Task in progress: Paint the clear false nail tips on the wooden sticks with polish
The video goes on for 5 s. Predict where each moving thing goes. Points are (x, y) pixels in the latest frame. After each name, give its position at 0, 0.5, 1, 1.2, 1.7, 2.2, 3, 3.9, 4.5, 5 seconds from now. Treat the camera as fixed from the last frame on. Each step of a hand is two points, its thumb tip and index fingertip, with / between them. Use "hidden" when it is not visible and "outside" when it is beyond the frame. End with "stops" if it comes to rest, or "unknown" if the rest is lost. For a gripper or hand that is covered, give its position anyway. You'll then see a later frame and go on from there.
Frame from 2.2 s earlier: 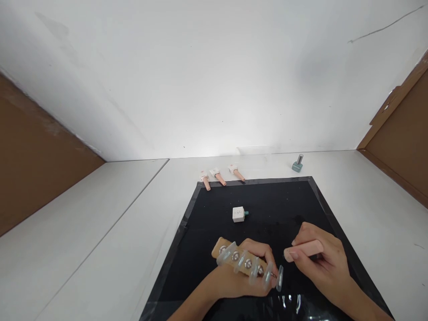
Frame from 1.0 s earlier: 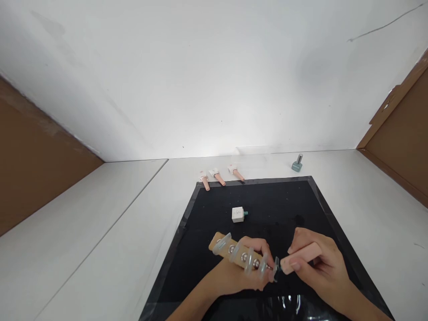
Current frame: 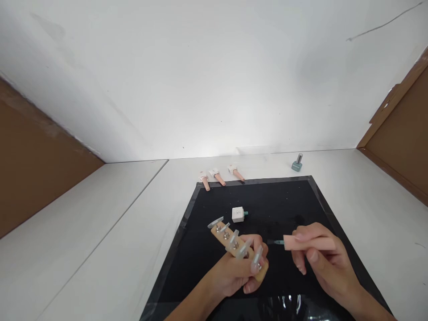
wooden stand with false nail tips: (237, 249) (238, 248) (240, 253) (240, 253) (239, 256) (238, 259) (241, 262) (243, 250) (241, 243) (259, 228)
pink nail polish brush cap: (306, 243) (296, 262) (291, 265) (291, 264) (293, 260) (295, 255) (294, 257) (304, 220) (288, 227) (312, 218)
left hand: (260, 273)/(254, 267) (258, 279)/(252, 269) (260, 284)/(253, 273) (261, 285)/(252, 273) (259, 291)/(253, 277) (257, 295)/(250, 283) (260, 295)/(254, 285) (279, 262)/(269, 248) (277, 254)/(272, 234) (258, 249)/(254, 219)
right hand: (311, 254)/(296, 248) (298, 266)/(280, 267) (293, 273)/(274, 275) (294, 270)/(276, 273) (295, 261)/(276, 267) (299, 247)/(279, 258) (294, 250)/(277, 263) (298, 218)/(285, 215) (273, 247)/(272, 231) (294, 235)/(301, 220)

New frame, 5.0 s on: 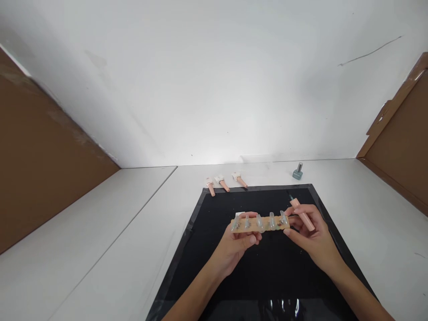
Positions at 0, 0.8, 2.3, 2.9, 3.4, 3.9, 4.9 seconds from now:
wooden stand with false nail tips: (260, 224) (272, 230) (272, 238) stops
pink nail polish brush cap: (302, 214) (300, 212) (309, 212) (309, 212) (311, 209) (301, 221) (283, 228)
white square nail polish bottle: (239, 215) (239, 215) (239, 215) (245, 221) (242, 222) (252, 226) (253, 231)
left hand: (259, 237)/(257, 216) (259, 236)/(259, 229) (244, 227)/(246, 209) (248, 221)/(246, 223) (248, 223)/(242, 219) (261, 234)/(254, 219) (263, 242)/(259, 225)
right hand: (287, 227)/(294, 216) (298, 230)/(295, 222) (306, 211)/(301, 214) (307, 213)/(300, 216) (305, 211)/(297, 208) (300, 216)/(294, 218) (283, 229)/(279, 230)

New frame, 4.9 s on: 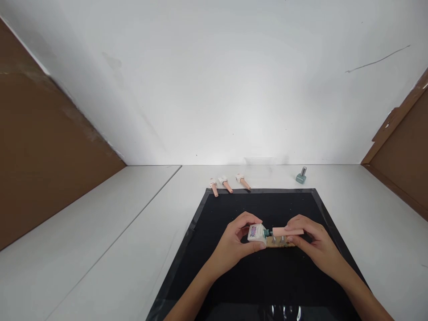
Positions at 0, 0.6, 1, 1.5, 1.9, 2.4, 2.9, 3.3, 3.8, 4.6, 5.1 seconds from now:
pink nail polish brush cap: (287, 232) (278, 232) (276, 233) (280, 235) (279, 234) (278, 235) (279, 237) (280, 235) (292, 232) (305, 232) (319, 243)
white square nail polish bottle: (257, 234) (253, 233) (250, 233) (255, 236) (255, 235) (253, 236) (252, 238) (254, 238) (253, 239) (248, 222) (246, 219)
left hand: (267, 245)/(263, 228) (261, 241)/(251, 220) (258, 233)/(247, 218) (263, 243)/(252, 221) (263, 245)/(253, 222) (262, 241)/(251, 221) (260, 242)/(252, 223) (264, 248)/(255, 225) (262, 244)/(254, 225) (256, 227)/(246, 215) (251, 222)/(244, 213)
right hand: (287, 233)/(283, 234) (289, 232)/(284, 232) (291, 233)/(283, 239) (292, 232)/(288, 238) (293, 230)/(285, 234) (297, 235)/(283, 245) (290, 237)/(280, 234) (288, 233)/(277, 233) (303, 232)/(291, 227) (318, 229)/(303, 227) (334, 241)/(321, 240)

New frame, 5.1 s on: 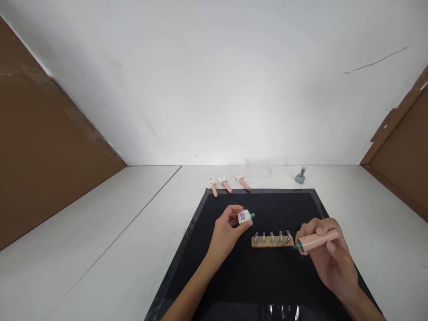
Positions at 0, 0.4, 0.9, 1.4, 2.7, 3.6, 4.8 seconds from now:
wooden stand with false nail tips: (272, 241) (272, 241) (272, 241) (281, 237) (257, 241) (254, 251) (256, 250)
pink nail polish brush cap: (316, 240) (315, 217) (318, 213) (318, 209) (292, 229) (293, 244) (302, 236)
left hand: (250, 221)/(244, 212) (244, 226)/(246, 209) (257, 251)/(255, 239) (264, 243)/(260, 236) (266, 249)/(260, 237) (270, 257)/(264, 258) (272, 255)/(268, 256)
right hand: (330, 238)/(318, 237) (320, 212)/(314, 215) (321, 206)/(318, 211) (318, 204)/(316, 206) (287, 231)/(290, 229) (296, 246)/(288, 241) (302, 231)/(305, 246)

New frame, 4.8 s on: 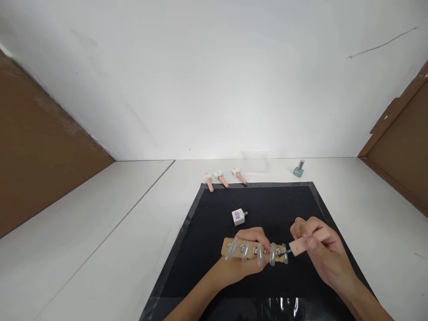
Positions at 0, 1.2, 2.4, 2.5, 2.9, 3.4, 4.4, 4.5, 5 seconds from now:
pink nail polish brush cap: (308, 242) (302, 239) (304, 238) (307, 237) (304, 245) (298, 245) (297, 249) stops
left hand: (272, 260)/(267, 261) (274, 259)/(269, 261) (271, 262)/(273, 262) (268, 261)/(268, 260) (269, 261)/(266, 258) (273, 261)/(269, 259) (270, 252)/(270, 253) stops
right hand: (308, 238)/(310, 253) (302, 240)/(298, 257) (302, 239)/(298, 251) (308, 240)/(300, 244) (305, 244)/(297, 251) (292, 243)/(292, 251) (290, 247)/(292, 256) stops

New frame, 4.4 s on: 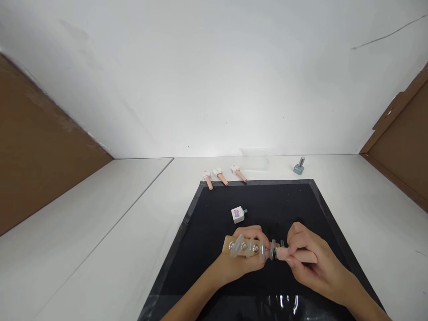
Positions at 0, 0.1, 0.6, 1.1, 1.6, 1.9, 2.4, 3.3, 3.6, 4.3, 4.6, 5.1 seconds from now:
wooden stand with false nail tips: (254, 249) (254, 249) (256, 251) (251, 256) (254, 255) (253, 255) (257, 256) (260, 258) (258, 263) (253, 257) stops
pink nail polish brush cap: (296, 255) (295, 256) (295, 254) (302, 250) (298, 254) (300, 249) (299, 257) (298, 255) (301, 244) (299, 245) (302, 253) (300, 243)
left hand: (267, 255)/(267, 257) (266, 256)/(268, 256) (266, 256)/(270, 256) (267, 264)/(264, 267) (269, 264)/(265, 266) (269, 263)/(265, 267) (271, 263)/(269, 265) (271, 265)/(275, 266) (270, 272)/(273, 270) (275, 275)/(266, 272) (271, 272)/(265, 271) (273, 277)/(266, 275)
right hand: (288, 252)/(290, 264) (289, 253)/(289, 263) (288, 253)/(292, 264) (299, 242)/(300, 254) (295, 254)/(294, 257) (295, 247)/(296, 254) (289, 254)/(297, 265) (288, 247)/(298, 262) (294, 236)/(300, 250) (298, 241)/(294, 245) (303, 249)/(297, 252) (300, 235)/(297, 241)

